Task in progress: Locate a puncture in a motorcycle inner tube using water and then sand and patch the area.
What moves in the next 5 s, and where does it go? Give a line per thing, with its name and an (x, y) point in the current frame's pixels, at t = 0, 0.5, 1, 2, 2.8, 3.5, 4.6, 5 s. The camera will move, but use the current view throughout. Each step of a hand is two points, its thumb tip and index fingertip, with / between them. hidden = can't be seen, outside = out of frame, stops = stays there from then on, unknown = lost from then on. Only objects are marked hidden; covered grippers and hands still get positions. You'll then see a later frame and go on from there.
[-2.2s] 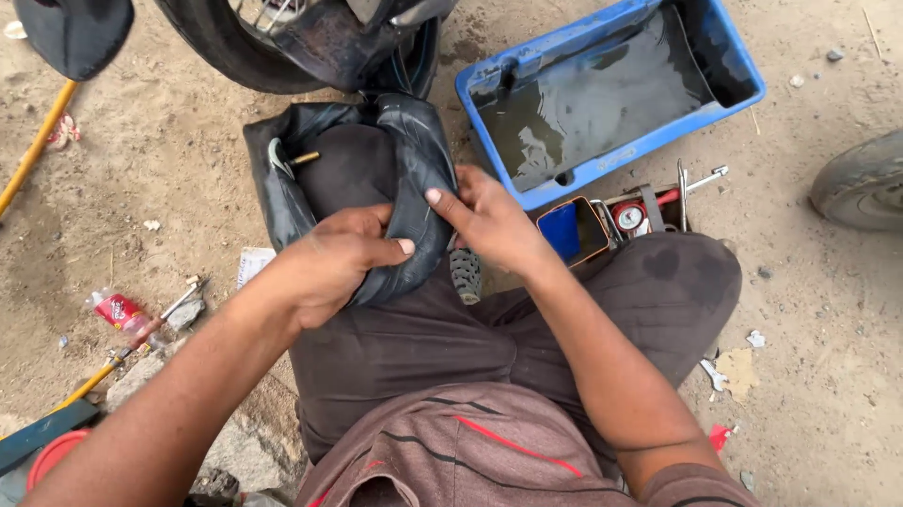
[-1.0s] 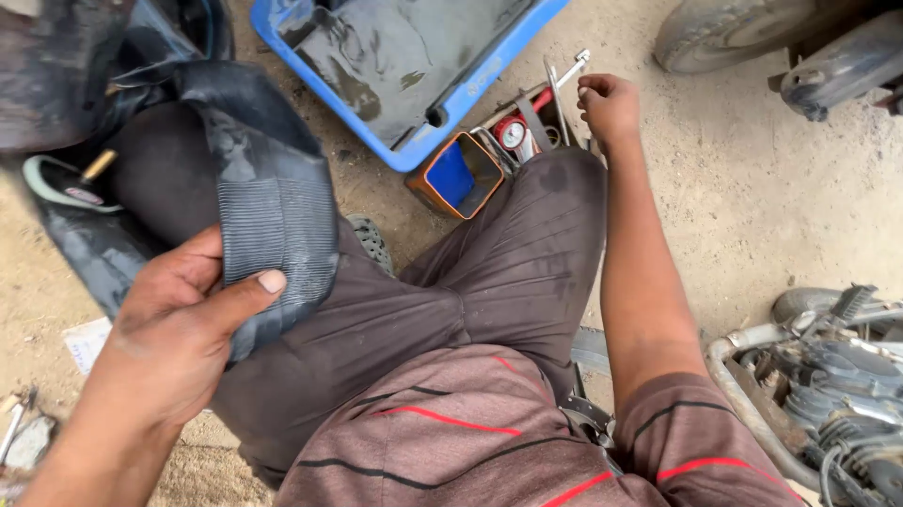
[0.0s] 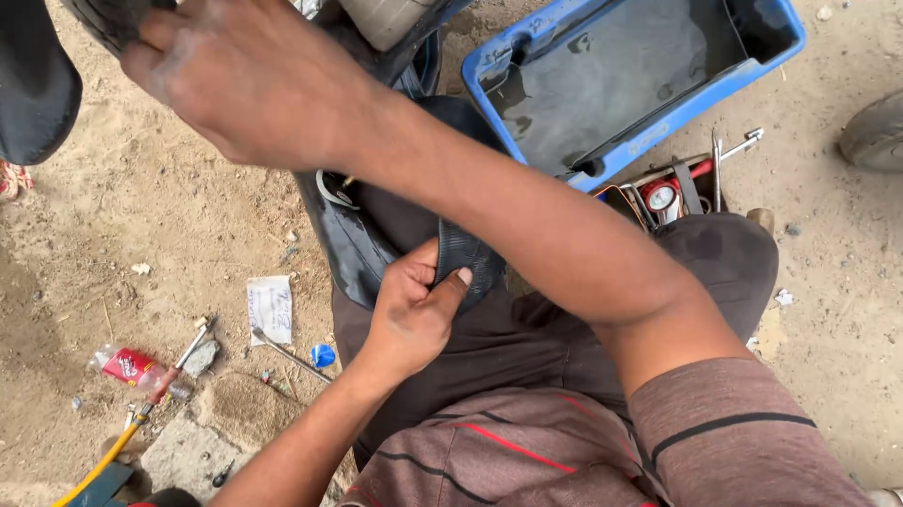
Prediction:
black rubber inner tube: (463, 253) (468, 259) (498, 232) (461, 204) (479, 202) (440, 204) (450, 185) (462, 185)
wooden sanding block with red sandpaper: (761, 221) (761, 221) (761, 221) (761, 221) (761, 221) (761, 221) (797, 288) (782, 320)
left hand: (468, 280)/(488, 261) (465, 300)/(482, 280) (475, 285)/(465, 249) (457, 292)/(470, 263) (474, 272)/(482, 246) (441, 271)/(439, 246) (444, 246)/(444, 214) (454, 249)/(457, 214)
right hand: (176, 98)/(155, 75) (191, 136)/(172, 106) (526, 156)/(522, 170) (491, 133)/(481, 152) (631, 243)/(664, 200) (626, 171)/(671, 124) (759, 258)/(797, 227) (731, 281)/(764, 249)

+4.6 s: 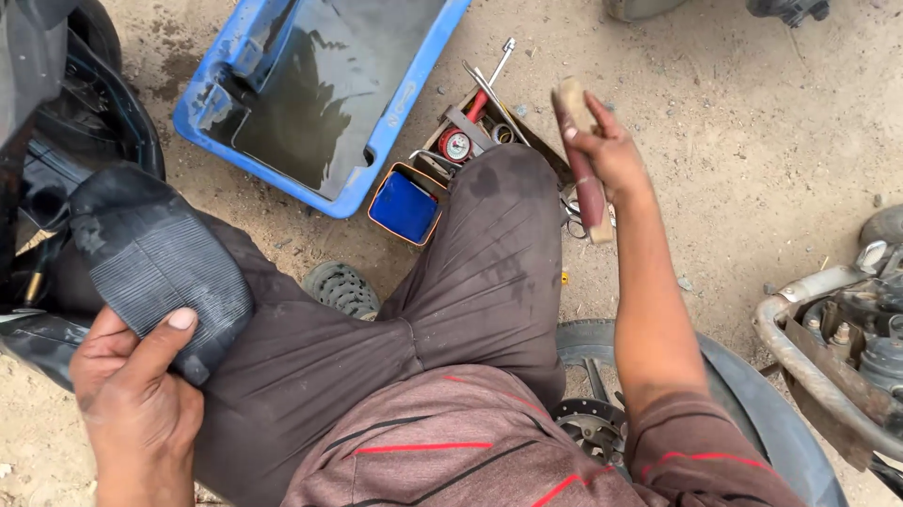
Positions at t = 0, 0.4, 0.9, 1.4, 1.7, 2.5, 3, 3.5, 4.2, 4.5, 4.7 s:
black rubber inner tube: (152, 253) (157, 250) (181, 231) (214, 223) (162, 244) (148, 302) (166, 275) (174, 247) (176, 235) (171, 233) (196, 224)
wooden sanding block with red sandpaper: (583, 162) (563, 205) (552, 193) (327, 282) (302, 284) (498, 190) (544, 207) (545, 214) (161, 273) (223, 291) (175, 209)
left hand: (186, 316)/(169, 284) (193, 316)/(174, 280) (226, 298)/(207, 264) (258, 284)/(249, 249) (197, 308)/(196, 269) (149, 385)/(164, 336) (195, 362)/(195, 314) (229, 343)/(213, 298) (262, 326)/(252, 287) (254, 328)/(242, 293) (259, 322)/(251, 299)
right hand: (565, 143)/(585, 97) (539, 180)/(554, 136) (529, 181)/(557, 125) (319, 231)/(264, 173) (311, 206)/(253, 192) (485, 185)/(499, 96) (531, 174)/(554, 122) (537, 192)/(572, 122) (190, 222)/(181, 172) (232, 103)/(259, 103) (229, 132)/(237, 108)

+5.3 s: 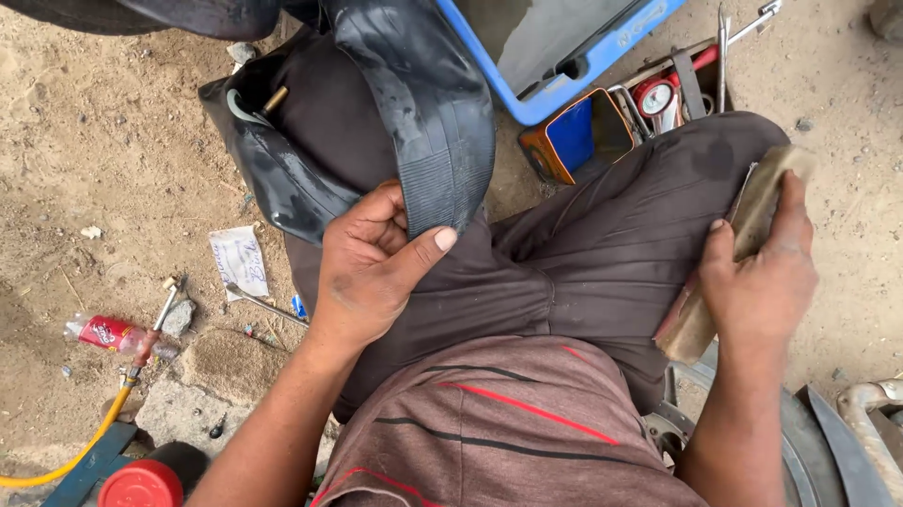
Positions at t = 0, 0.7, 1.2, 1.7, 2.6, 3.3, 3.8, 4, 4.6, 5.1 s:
black rubber inner tube: (435, 120) (413, 119) (406, 132) (417, 128) (428, 106) (407, 107) (434, 123) (396, 96) (442, 126) (413, 117)
wooden sanding block with red sandpaper: (734, 253) (729, 259) (729, 259) (733, 250) (485, 143) (466, 169) (549, 88) (466, 200) (580, 136) (479, 226)
left hand: (450, 234)/(449, 191) (432, 237)/(444, 197) (420, 231)/(419, 192) (431, 231)/(428, 176) (438, 229)/(454, 211) (439, 229)/(452, 209) (440, 224)/(441, 206) (441, 228)/(451, 205) (440, 221)/(441, 208) (436, 237)/(454, 209)
right hand: (721, 230)/(798, 175) (432, 135)/(425, 137) (634, 133)/(649, 113) (706, 222)/(811, 158) (502, 70)/(540, 35) (466, 46)/(498, 16) (572, 4)/outside (505, 9)/outside (473, 61)/(510, 3) (464, 157)/(500, 67)

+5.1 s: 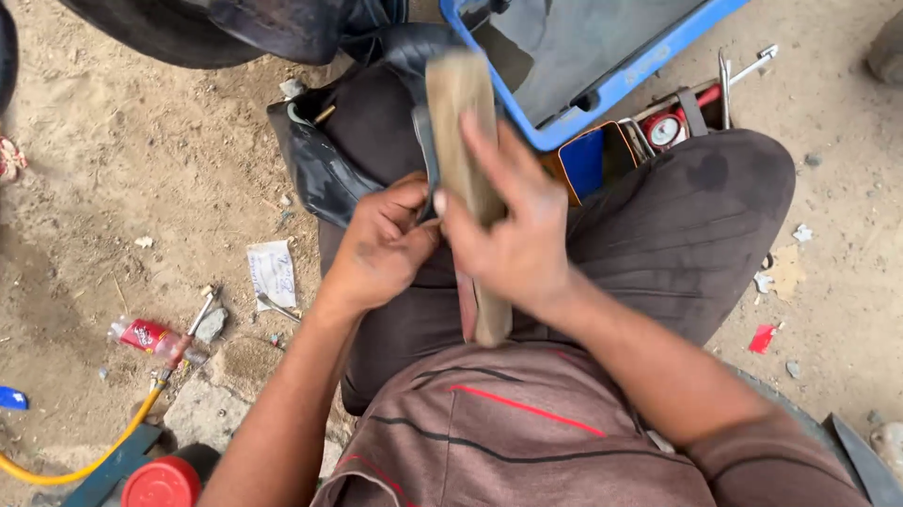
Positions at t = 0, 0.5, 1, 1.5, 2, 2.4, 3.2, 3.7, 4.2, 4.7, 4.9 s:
black rubber inner tube: (420, 120) (439, 117) (448, 118) (426, 106) (441, 123) (446, 135) (449, 122) (451, 132) (466, 121) stops
wooden sanding block with red sandpaper: (471, 197) (506, 92) (538, 132) (481, 176) (518, 97) (552, 110) (554, 103) (724, 151) (746, 200) (727, 220) (730, 226)
left hand: (441, 230)/(457, 203) (444, 227)/(450, 211) (446, 215)/(456, 189) (445, 231)/(452, 216) (443, 237)/(460, 214) (444, 234)/(459, 205) (448, 221)/(457, 186) (447, 223)/(453, 181) (463, 214)/(463, 165) (466, 205)/(468, 169) (468, 204)/(475, 173)
right hand: (464, 151)/(493, 68) (517, 38)/(542, 17) (541, 64)/(588, 17) (478, 134)/(505, 77) (533, 57)/outside (580, 14)/outside (544, 47)/(577, 11) (720, 128)/(781, 81) (757, 175)/(801, 142) (722, 184)/(791, 159) (730, 204)/(796, 164)

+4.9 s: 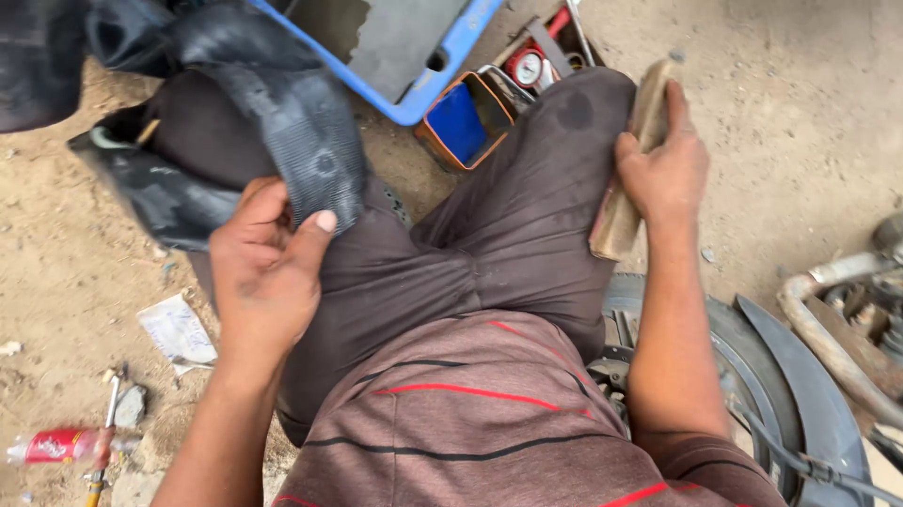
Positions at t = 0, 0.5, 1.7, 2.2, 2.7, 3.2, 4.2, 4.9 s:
black rubber inner tube: (299, 127) (325, 124) (334, 134) (291, 123) (285, 120) (311, 141) (271, 140) (262, 139)
wooden sanding block with red sandpaper: (634, 159) (382, 101) (414, 73) (358, 197) (332, 130) (389, 86) (319, 139) (320, 195)
left hand: (330, 215)/(325, 181) (352, 223)/(357, 203) (343, 229)/(341, 212) (337, 231)/(340, 202) (337, 233)/(333, 219) (332, 234)/(330, 212) (329, 253)/(337, 212) (325, 258)/(334, 208)
right hand: (625, 137)/(675, 80) (371, 72)/(389, 29) (394, 44)/(416, 13) (350, 105)/(369, 43) (327, 121)/(334, 48) (383, 17)/(404, 22) (302, 128)/(299, 51) (310, 118)/(311, 49)

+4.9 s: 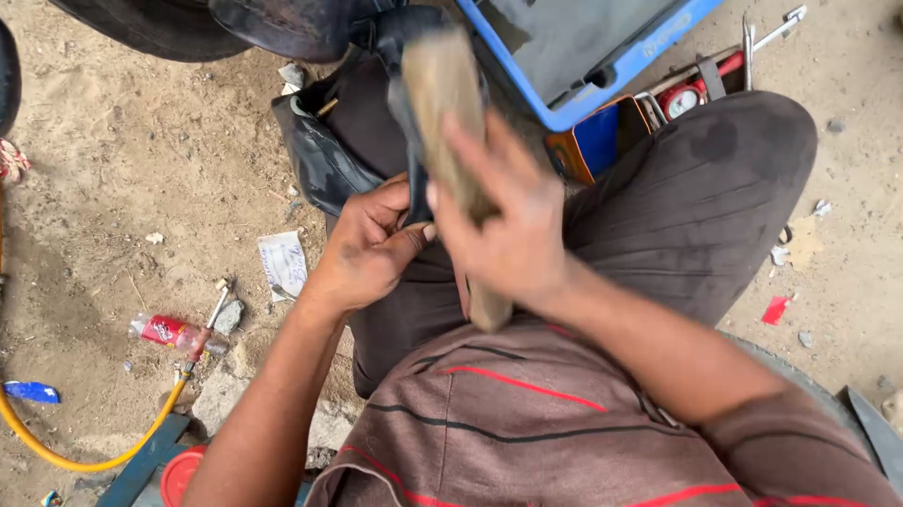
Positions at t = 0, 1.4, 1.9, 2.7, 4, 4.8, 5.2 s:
black rubber inner tube: (404, 113) (425, 124) (419, 108) (427, 114) (439, 131) (452, 135) (427, 107)
wooden sanding block with red sandpaper: (461, 176) (502, 154) (480, 124) (494, 103) (517, 156) (523, 191) (500, 190)
left hand: (432, 234)/(452, 189) (436, 231)/(448, 195) (434, 234)/(435, 209) (436, 234)/(426, 213) (437, 231)/(453, 177) (459, 244)/(479, 195) (450, 237)/(470, 191)
right hand: (471, 102)/(494, 37) (517, 57)/(550, 10) (476, 81)/(512, 6) (500, 74)/(527, 28) (521, 75)/(544, 33) (510, 49)/(529, 48) (598, 22)/(613, 36)

